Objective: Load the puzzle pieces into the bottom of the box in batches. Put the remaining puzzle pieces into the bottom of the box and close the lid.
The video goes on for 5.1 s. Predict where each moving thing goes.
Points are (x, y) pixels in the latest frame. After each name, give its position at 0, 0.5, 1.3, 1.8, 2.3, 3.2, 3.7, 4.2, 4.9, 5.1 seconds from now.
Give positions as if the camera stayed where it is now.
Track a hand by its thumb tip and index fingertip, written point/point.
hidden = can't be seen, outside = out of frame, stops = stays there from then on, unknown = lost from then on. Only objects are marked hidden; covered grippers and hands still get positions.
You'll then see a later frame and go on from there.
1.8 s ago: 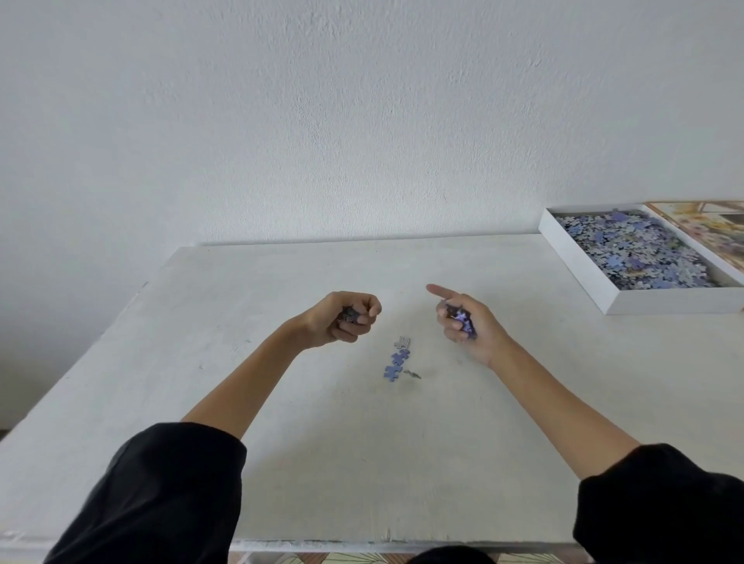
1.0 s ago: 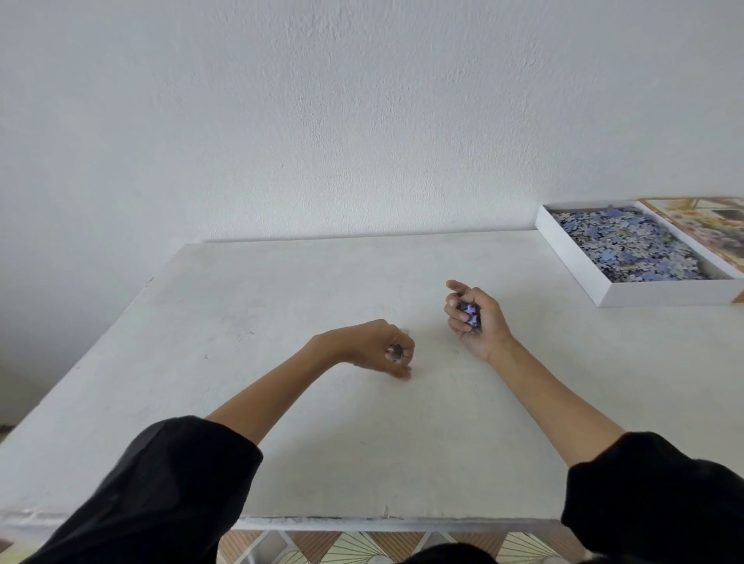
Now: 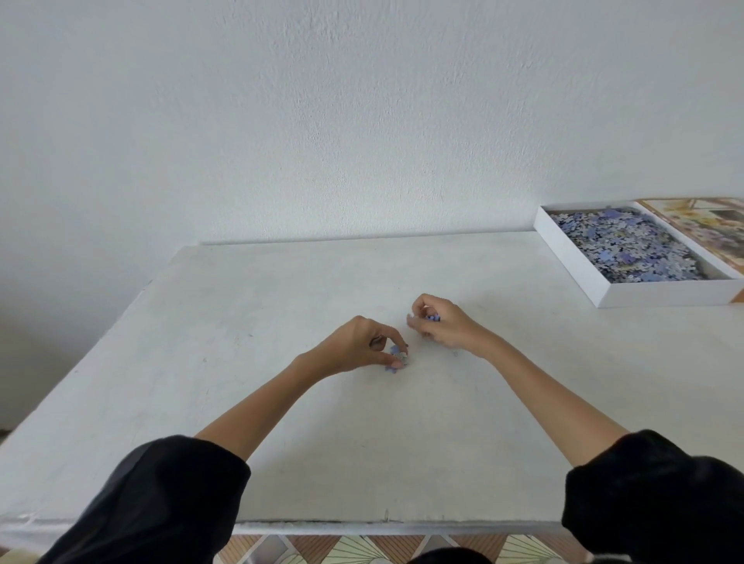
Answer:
white box bottom with puzzle pieces: (630, 251) (630, 251) (630, 251) (630, 251) (630, 251) (630, 251) (630, 251) (630, 251) (595, 260) (592, 260)
handful of grayish puzzle pieces: (378, 342) (363, 320) (368, 342) (376, 339) (375, 325) (565, 287) (646, 254) hidden hidden hidden
handful of purple-blue puzzle pieces: (432, 317) (457, 330) (438, 343) (470, 326) (463, 324) (608, 256) (672, 221) hidden hidden hidden
blue puzzle piece: (395, 349) (395, 349) (415, 326) hidden hidden hidden hidden hidden hidden hidden
left hand: (402, 361)/(402, 354) (374, 311)/(392, 305) (396, 369)/(393, 349) (396, 371)/(388, 350) (387, 315)/(400, 319) (593, 291)/(581, 293) (669, 258)/(665, 258) (606, 235)/(608, 226) (534, 259)/(546, 228) (538, 251)/(550, 230)
right hand: (408, 322)/(418, 323) (442, 316)/(425, 312) (414, 330)/(418, 327) (449, 305)/(447, 297) (441, 310)/(426, 297) (575, 274)/(580, 262) (642, 235)/(643, 227) (644, 227)/(633, 217) (637, 243)/(624, 229) (628, 244)/(613, 230)

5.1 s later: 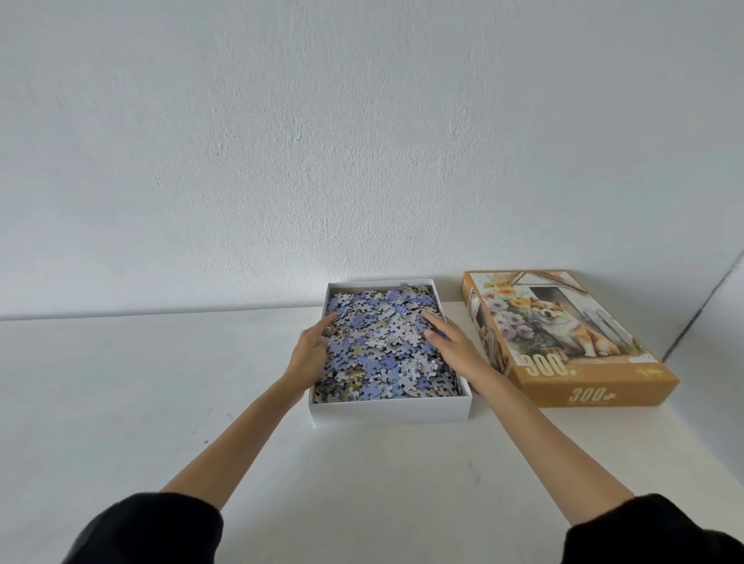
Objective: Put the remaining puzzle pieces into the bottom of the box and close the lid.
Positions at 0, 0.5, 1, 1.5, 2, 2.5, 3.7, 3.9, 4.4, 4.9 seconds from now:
white box bottom with puzzle pieces: (386, 349) (348, 353) (195, 392) (128, 466) (148, 460) stops
left hand: (319, 341)/(341, 313) (289, 342)/(307, 313) (134, 361)/(151, 331) (55, 434)/(90, 400) (107, 457)/(144, 399) (146, 385)/(157, 363) (138, 402)/(152, 368) (86, 503)/(127, 401) (69, 518)/(113, 426) (59, 510)/(88, 464)
right hand: (423, 332)/(417, 312) (373, 335)/(378, 292) (220, 378)/(236, 321) (139, 467)/(158, 398) (134, 431)/(174, 376) (169, 380)/(184, 350) (168, 390)/(181, 368) (106, 465)/(150, 407) (65, 513)/(142, 419) (73, 530)/(82, 482)

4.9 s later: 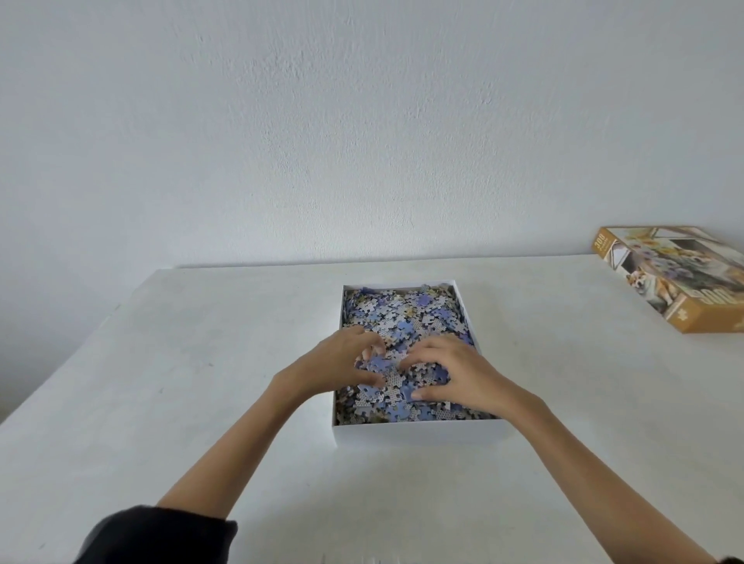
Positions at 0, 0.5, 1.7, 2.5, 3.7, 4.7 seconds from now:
left hand: (390, 380)/(387, 355) (377, 355)/(379, 358) (400, 314)/(396, 291) (416, 344)/(397, 308) (401, 341)/(385, 314) (461, 287)/(468, 275)
right hand: (406, 393)/(394, 364) (386, 395)/(374, 379) (420, 307)/(420, 291) (416, 325)/(411, 313) (417, 339)/(414, 315) (511, 291)/(501, 273)

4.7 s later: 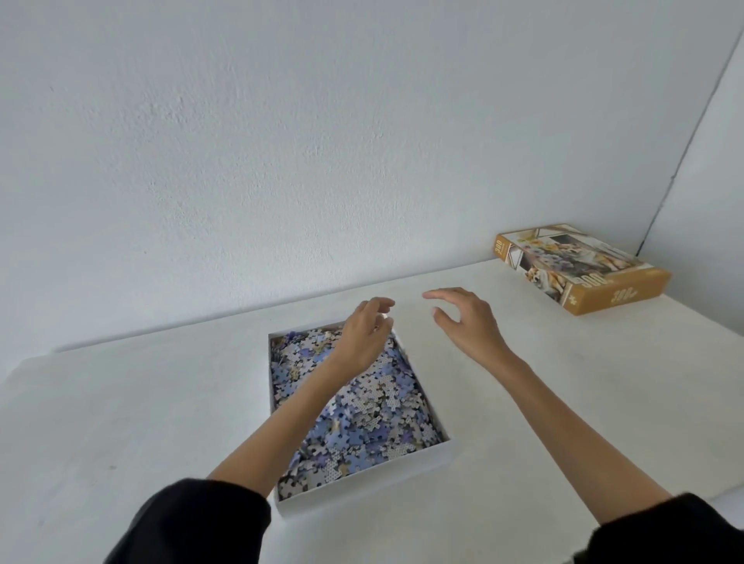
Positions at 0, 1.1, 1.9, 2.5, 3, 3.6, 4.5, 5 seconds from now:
orange puzzle box lid with dog picture: (578, 262) (603, 245) (595, 237) (487, 259) (368, 340) (342, 381) (353, 409) (352, 422)
left hand: (388, 315)/(392, 301) (554, 251)/(534, 242) (545, 245)/(523, 230) (426, 261)/(406, 241) (320, 323)/(310, 297) (290, 358)/(285, 336) (308, 386)/(298, 365) (336, 424)/(319, 394)
right hand: (435, 309)/(422, 294) (594, 249)/(593, 233) (585, 239)/(587, 227) (480, 253)/(483, 234) (386, 316)/(395, 297) (362, 353)/(368, 326) (372, 384)/(375, 354) (381, 415)/(375, 380)

